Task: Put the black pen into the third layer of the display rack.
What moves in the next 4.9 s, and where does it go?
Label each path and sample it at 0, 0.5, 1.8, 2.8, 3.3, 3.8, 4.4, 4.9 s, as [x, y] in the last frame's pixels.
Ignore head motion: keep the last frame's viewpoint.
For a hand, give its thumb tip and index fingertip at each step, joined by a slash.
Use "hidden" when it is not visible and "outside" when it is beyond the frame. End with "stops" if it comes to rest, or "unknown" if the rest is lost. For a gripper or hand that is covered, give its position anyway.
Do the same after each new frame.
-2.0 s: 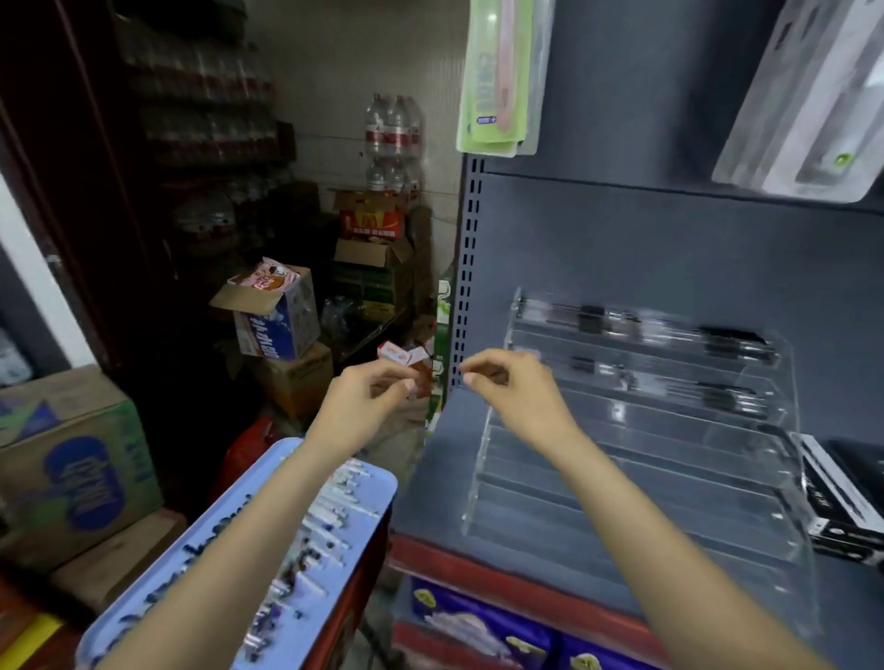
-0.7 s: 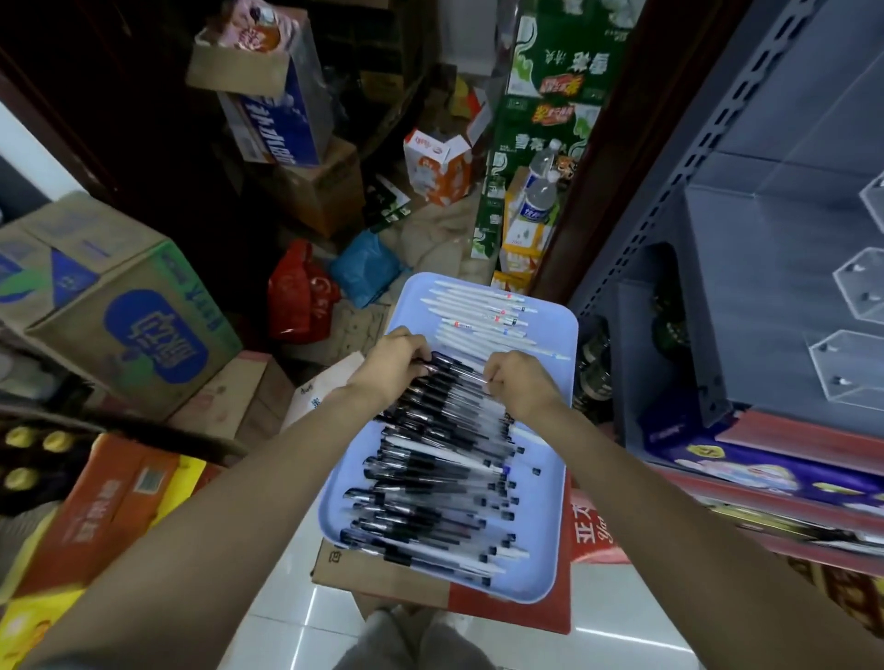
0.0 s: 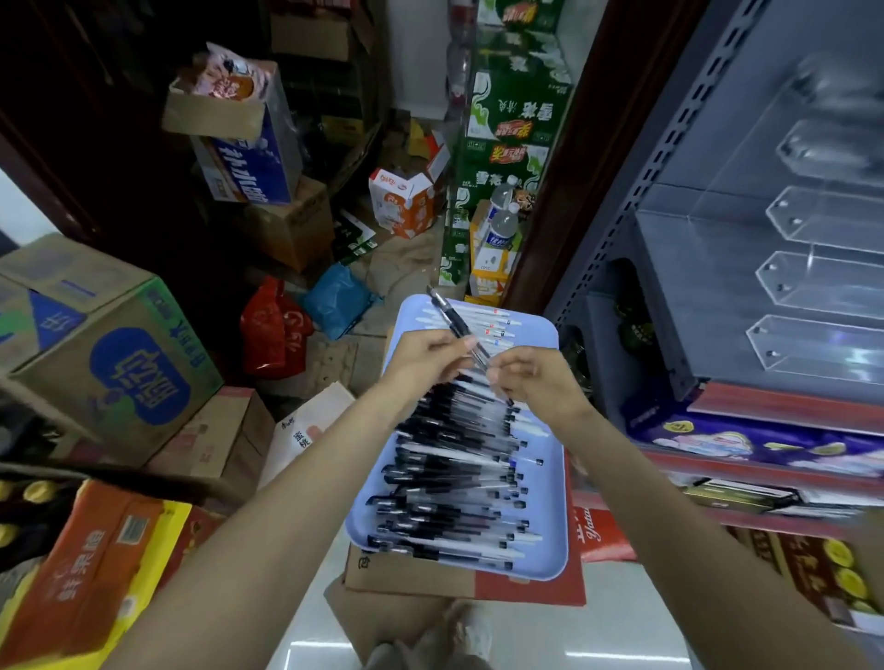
black gel pen: [460, 329] [737, 268] outside outside outside outside hidden hidden
left hand: [475, 342]/[478, 351] [719, 294]/[692, 313] outside outside outside outside outside [835, 286]/[821, 273]
right hand: [489, 376]/[488, 368] [776, 288]/[783, 247] outside outside outside outside outside outside

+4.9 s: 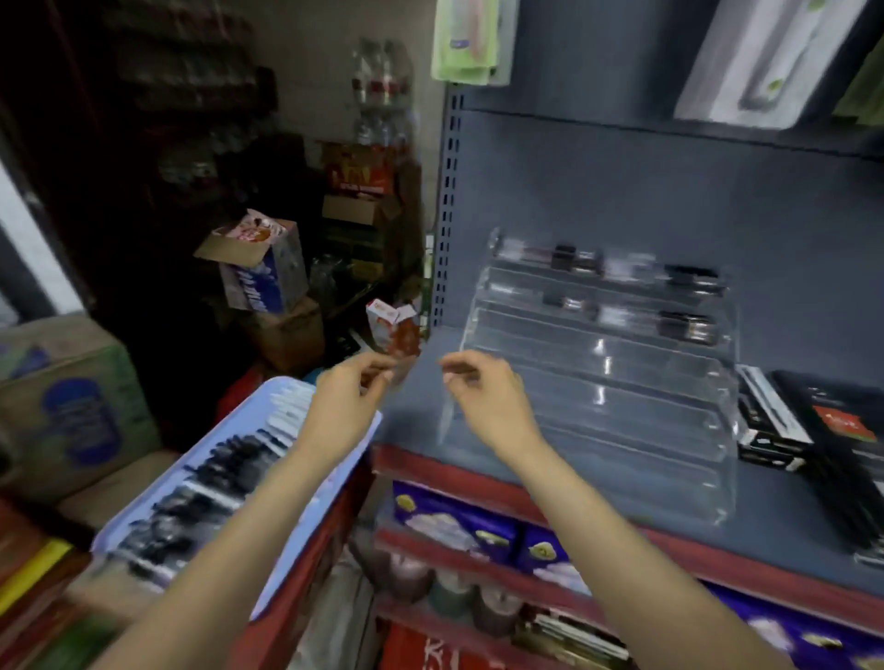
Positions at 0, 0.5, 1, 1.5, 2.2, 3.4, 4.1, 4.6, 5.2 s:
black gel pen: hidden hidden hidden hidden [227, 391] [567, 241] [532, 254] hidden hidden
black gel pen: hidden hidden hidden hidden [230, 387] [495, 219] [516, 221] [537, 244] [526, 252]
left hand: [388, 371]/[396, 364] [146, 490]/[162, 483] [185, 474]/[209, 461] [194, 470]/[202, 464] [214, 377]/[209, 380] [478, 217]/[493, 202] [506, 219]/[511, 217] [521, 238]/[527, 232] [479, 254]/[476, 232]
right hand: [451, 376]/[436, 362] [227, 498]/[241, 475] [246, 487]/[256, 479] [236, 487]/[240, 480] [251, 419]/[248, 417] [597, 242]/[591, 238] [565, 260]/[568, 259] [573, 240]/[566, 237] [579, 258]/[570, 257]

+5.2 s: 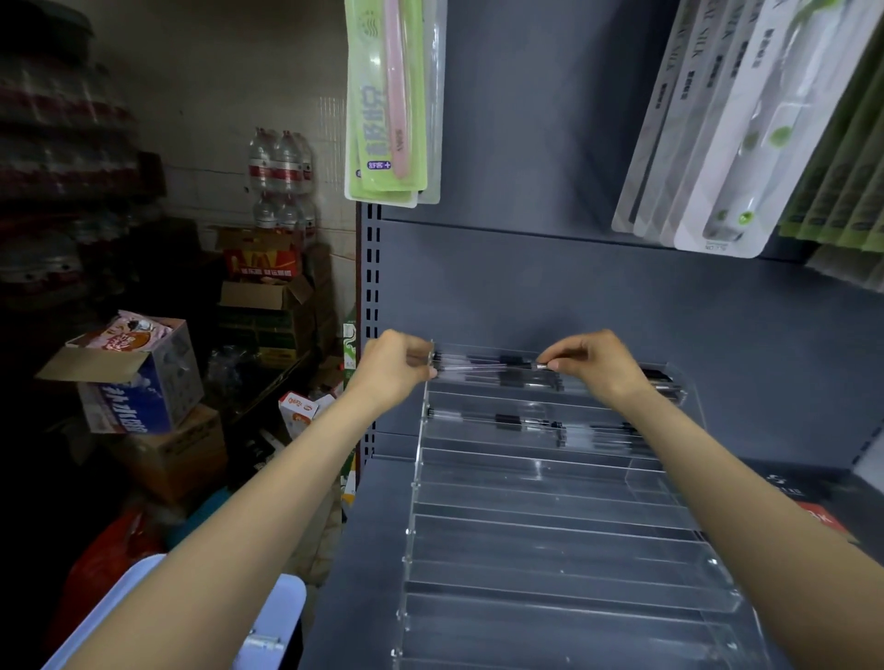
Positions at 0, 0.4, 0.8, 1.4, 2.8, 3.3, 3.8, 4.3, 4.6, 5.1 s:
black gel pen: hidden hidden hidden hidden outside [269, 520] [533, 421] [496, 415] [489, 424] [495, 433]
black gel pen: hidden hidden hidden hidden outside [271, 517] [459, 390] [458, 382] [455, 385] [483, 402]
left hand: [436, 370]/[428, 341] [433, 365]/[435, 342] [436, 419]/[447, 401] outside outside [257, 544]/[237, 583] [454, 398]/[452, 387] [442, 391]/[449, 378] [437, 393]/[447, 378] [467, 407]/[476, 390]
right hand: [550, 364]/[539, 363] [539, 375]/[530, 368] [493, 425]/[477, 409] outside outside [301, 539]/[324, 493] [592, 414]/[589, 402] [544, 407]/[537, 400] [535, 423]/[531, 414] [540, 382]/[525, 380]

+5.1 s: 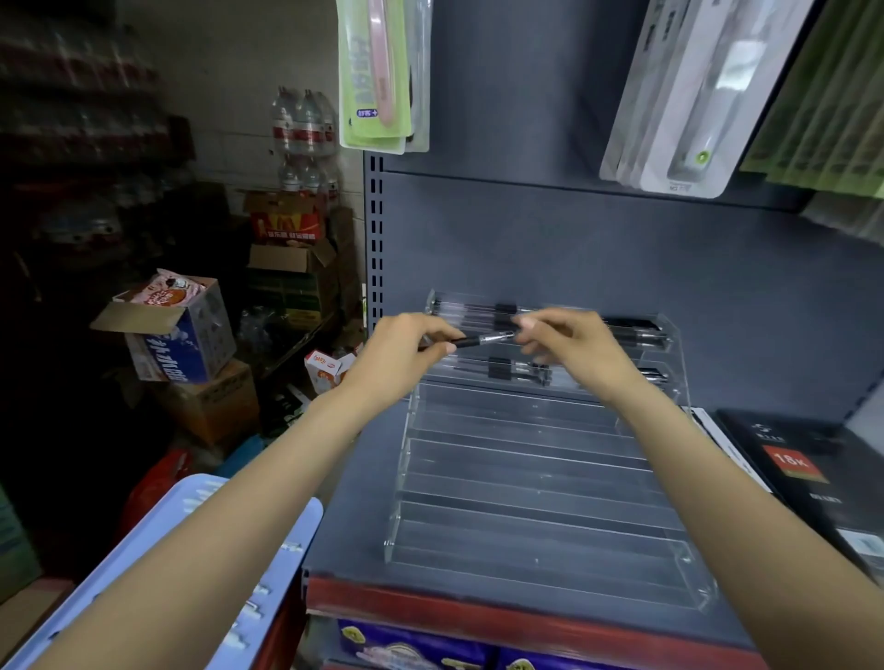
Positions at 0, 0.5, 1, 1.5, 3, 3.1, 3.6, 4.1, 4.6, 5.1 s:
black gel pen: [471, 340] [483, 349] [474, 365] hidden hidden hidden hidden hidden hidden hidden
black gel pen: hidden hidden hidden hidden hidden hidden [163, 524] [323, 431] [510, 342] [488, 357]
black gel pen: hidden hidden hidden hidden hidden hidden [147, 525] [321, 427] [438, 331] [468, 339]
left hand: [455, 342]/[465, 328] [428, 358]/[406, 320] [423, 367]/[420, 342] [379, 380]/[386, 366] [93, 609]/[120, 594] [93, 610]/[120, 596] [128, 530]/[140, 531] [306, 450]/[300, 468] [413, 340]/[416, 312] [444, 341]/[449, 332]
right hand: [523, 322]/[511, 321] [539, 343]/[533, 338] [534, 355]/[511, 366] [446, 373]/[422, 367] [178, 614]/[166, 629] [185, 617]/[171, 624] [154, 572]/[159, 581] [336, 434]/[332, 406] [573, 344]/[566, 338] [533, 357]/[531, 357]

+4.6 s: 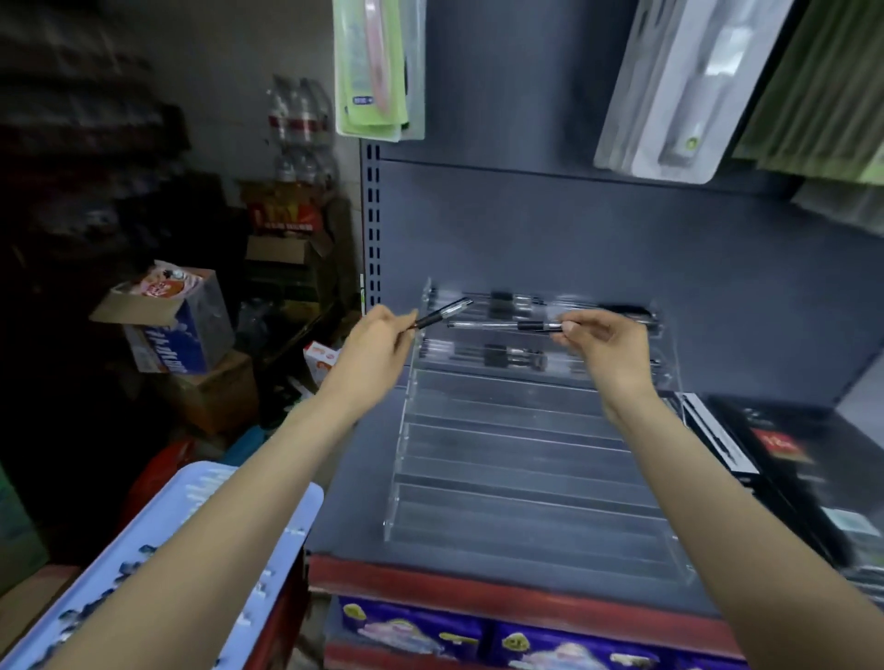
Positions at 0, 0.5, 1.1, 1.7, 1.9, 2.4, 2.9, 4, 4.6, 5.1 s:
black gel pen: [506, 326] [484, 341] [482, 345] hidden hidden hidden hidden hidden hidden hidden
black gel pen: [435, 316] [464, 323] [490, 322] [476, 340] [473, 344] hidden hidden hidden hidden hidden
black gel pen: hidden hidden hidden hidden hidden hidden hidden hidden [156, 456] [368, 382]
black gel pen: hidden hidden hidden hidden hidden hidden hidden hidden [151, 451] [366, 375]
left hand: [411, 325]/[413, 297] [441, 326]/[446, 317] [464, 320]/[465, 308] [418, 331]/[414, 317] [416, 334]/[413, 324] [356, 384]/[364, 379] [90, 558]/[107, 552] [125, 543]/[118, 544] [161, 453]/[145, 483] [356, 391]/[353, 404]
right hand: [566, 328]/[560, 322] [528, 342]/[526, 341] [522, 319]/[518, 315] [523, 341]/[521, 338] [521, 347]/[518, 342] [426, 353]/[413, 349] [185, 539]/[181, 537] [224, 551]/[227, 555] [155, 478]/[158, 478] [379, 378]/[370, 368]

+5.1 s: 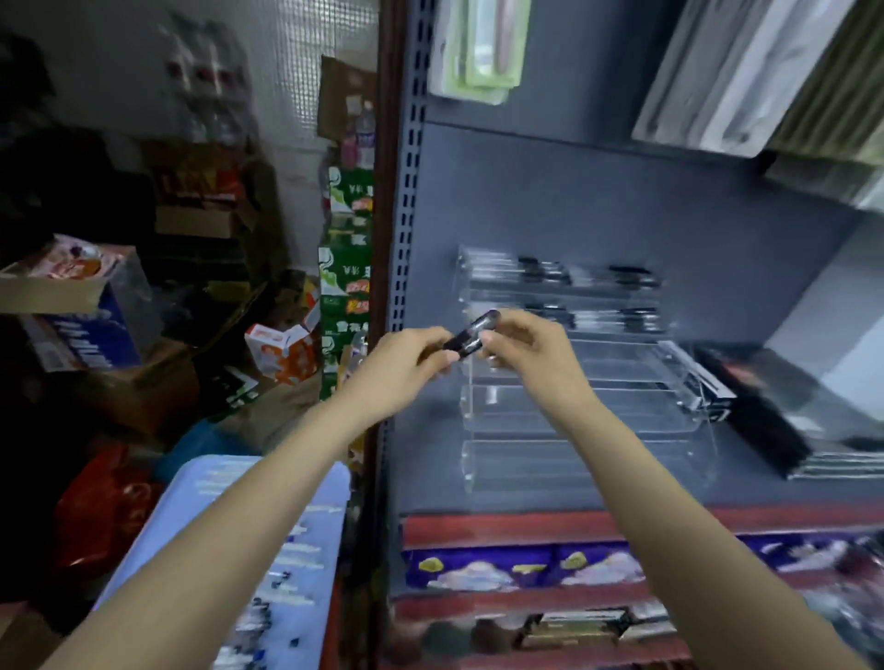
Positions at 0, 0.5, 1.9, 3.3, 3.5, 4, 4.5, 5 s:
black gel pen: [471, 340] [562, 285] hidden hidden hidden hidden hidden hidden
black gel pen: [466, 334] [500, 264] [562, 291] [542, 299] hidden hidden hidden hidden
left hand: [456, 350]/[455, 363] [484, 276]/[487, 252] [522, 289]/[525, 275] [509, 296]/[515, 284] [457, 331]/[462, 324] [174, 526]/[188, 519] [142, 618]/[166, 593] [159, 617]/[159, 604]
right hand: [483, 335]/[475, 326] [610, 279]/[610, 278] [601, 285]/[595, 280] [564, 295]/[551, 288] [524, 321]/[503, 311] [261, 498]/[250, 494] [226, 598]/[240, 559] [207, 618]/[221, 605]

